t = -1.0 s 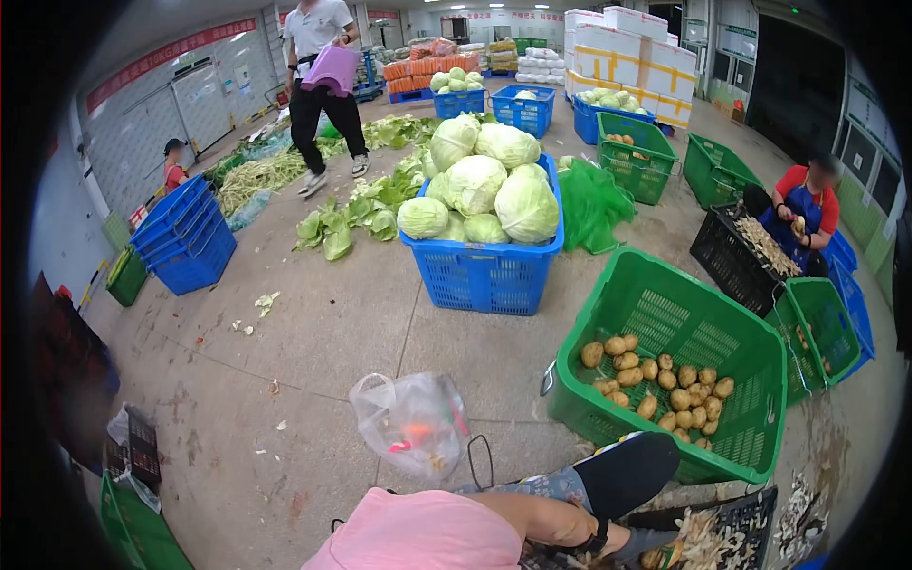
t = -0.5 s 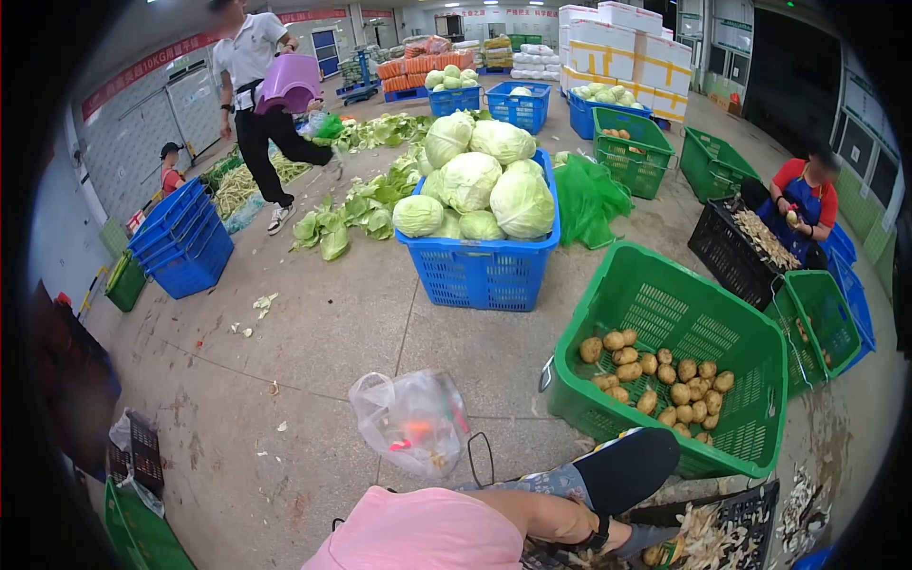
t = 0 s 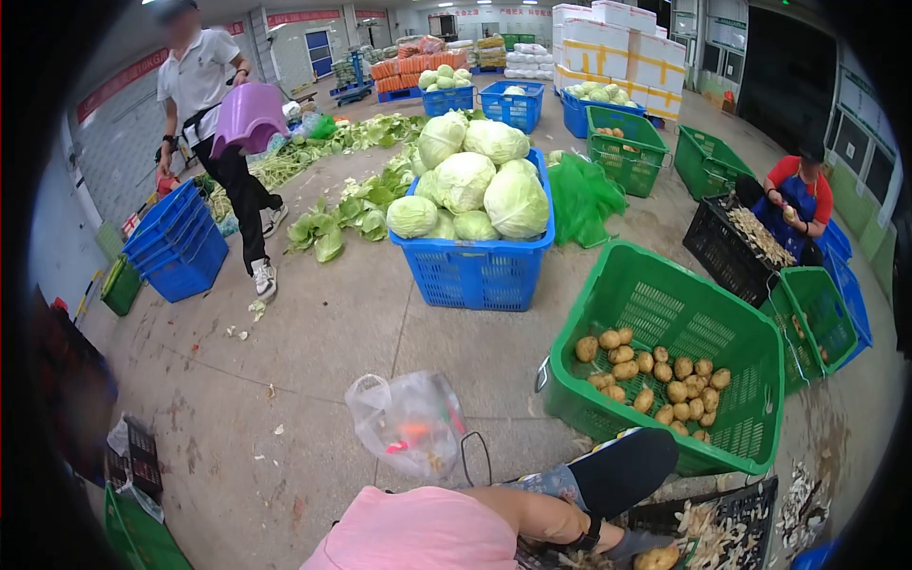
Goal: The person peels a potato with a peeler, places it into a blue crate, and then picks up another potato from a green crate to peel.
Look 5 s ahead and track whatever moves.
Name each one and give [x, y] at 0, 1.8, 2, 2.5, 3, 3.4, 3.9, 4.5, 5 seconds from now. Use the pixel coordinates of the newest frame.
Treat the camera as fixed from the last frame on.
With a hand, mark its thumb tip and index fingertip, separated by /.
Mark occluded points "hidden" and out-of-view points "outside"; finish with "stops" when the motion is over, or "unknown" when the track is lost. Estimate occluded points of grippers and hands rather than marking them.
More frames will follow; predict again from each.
partly peeled potato: [656, 559] [648, 552] [656, 546] [692, 551] outside [694, 569] outside [679, 565] [741, 461]
green peeler: hidden hidden [656, 554] [710, 569] outside outside outside outside outside
left hand: [676, 529]/[664, 543] [669, 537]/[661, 554] [659, 530]/[655, 548] [716, 527]/[710, 542] [718, 563]/outside [718, 544]/[708, 565] [710, 557]/[703, 565] [700, 543]/[687, 562] [753, 436]/[754, 453]
right hand: outside/[681, 567] outside/[654, 564] outside/[654, 561] outside outside outside outside outside outside

